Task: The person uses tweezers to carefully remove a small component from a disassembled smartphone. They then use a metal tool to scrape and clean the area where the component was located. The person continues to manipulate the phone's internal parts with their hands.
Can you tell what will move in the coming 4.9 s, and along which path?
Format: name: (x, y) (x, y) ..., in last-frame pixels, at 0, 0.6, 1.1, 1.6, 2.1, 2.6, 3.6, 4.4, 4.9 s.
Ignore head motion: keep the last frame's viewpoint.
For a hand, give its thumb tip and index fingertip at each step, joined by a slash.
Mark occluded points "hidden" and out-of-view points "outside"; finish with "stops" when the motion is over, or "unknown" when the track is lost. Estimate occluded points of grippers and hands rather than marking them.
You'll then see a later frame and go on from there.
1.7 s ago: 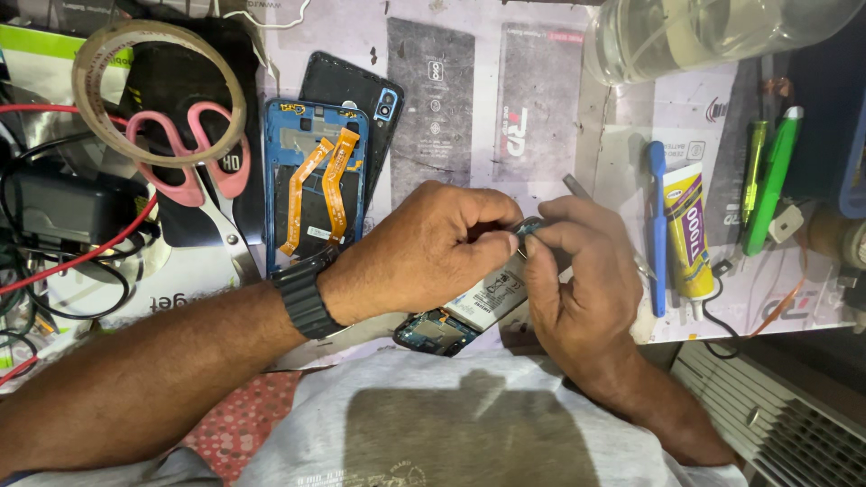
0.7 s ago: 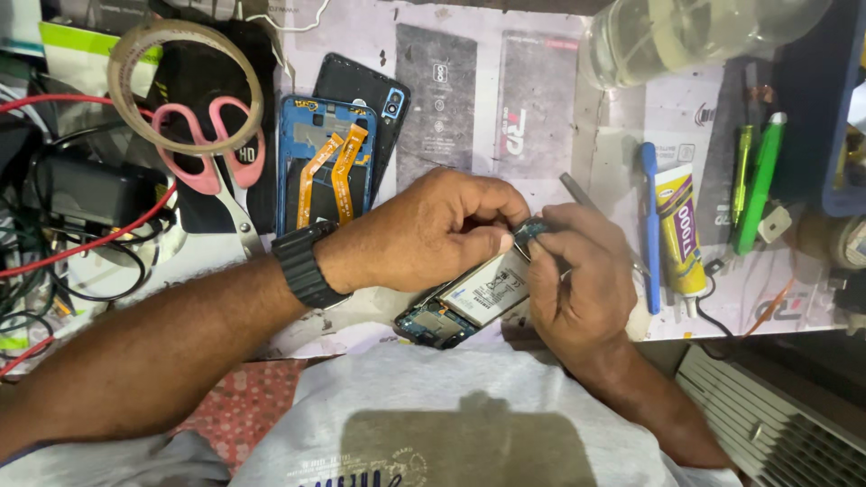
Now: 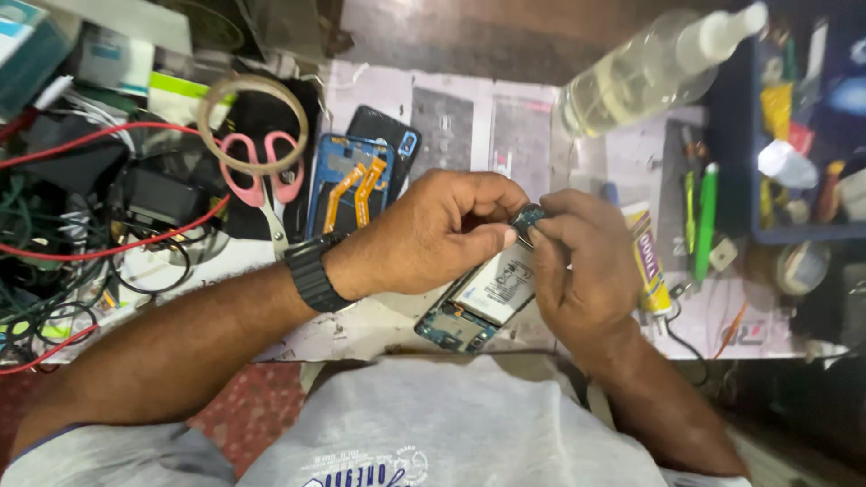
disassembled smartphone with white battery: (492, 285) (493, 261) (485, 248) (476, 252) (474, 257) (478, 259) (475, 272) stops
left hand: (507, 238)/(531, 224) (501, 205)/(525, 187) (497, 199)/(512, 184) (486, 198)/(496, 191) (483, 203)/(497, 200) (485, 212)/(497, 202) (478, 227)/(501, 189) (473, 227)/(498, 199) (476, 233)/(494, 205)
right hand: (538, 228)/(549, 219) (528, 182)/(543, 172) (516, 181)/(527, 170) (505, 189)/(516, 177) (506, 199)/(516, 187) (507, 209)/(518, 198) (502, 215)/(516, 205) stops

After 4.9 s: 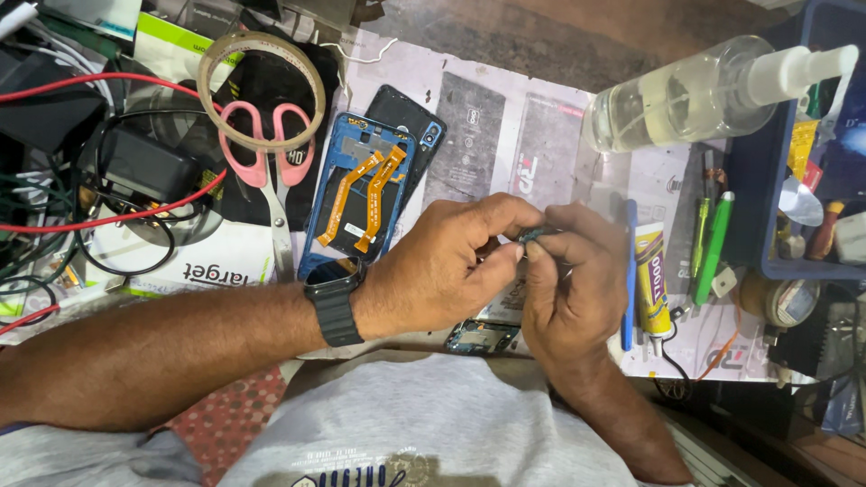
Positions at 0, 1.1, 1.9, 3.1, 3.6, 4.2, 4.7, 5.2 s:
disassembled smartphone with white battery: (505, 294) (502, 295) (501, 296) (497, 296) (493, 296) (494, 298) (497, 301) (494, 307)
left hand: (514, 252)/(535, 227) (511, 249)/(530, 226) (509, 247)/(529, 227) (505, 247)/(522, 229) (502, 248)/(522, 236) (506, 251)/(518, 238) (505, 254)/(521, 241) (509, 265)/(514, 252)
right hand: (535, 241)/(551, 234) (526, 248)/(541, 242) (522, 254)/(538, 245) (518, 257)/(532, 249) (518, 262)/(530, 251) (517, 265)/(541, 246) (527, 261)/(544, 239) (524, 268)/(541, 241)

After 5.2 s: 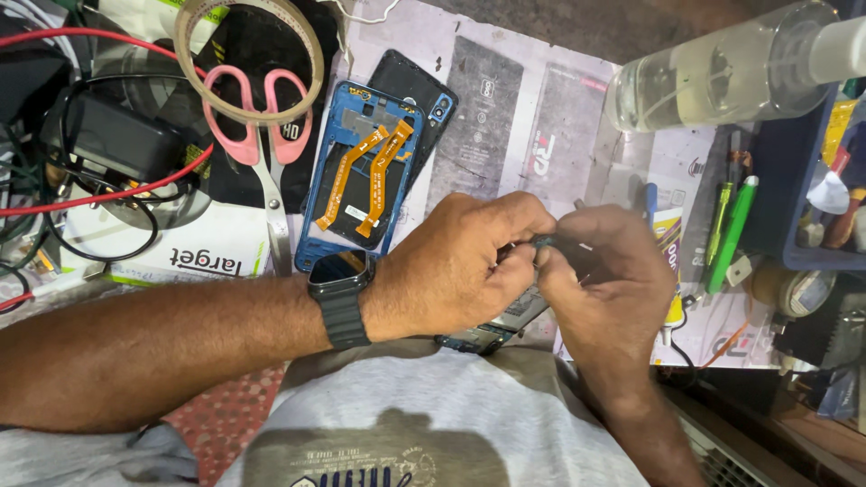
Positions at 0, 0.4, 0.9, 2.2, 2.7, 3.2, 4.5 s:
left hand: (531, 252)/(538, 239) (534, 255)/(537, 241) (534, 253)/(543, 246) (528, 238)/(534, 231) (522, 234)/(535, 226) (523, 233)/(534, 224) (515, 239)/(530, 227)

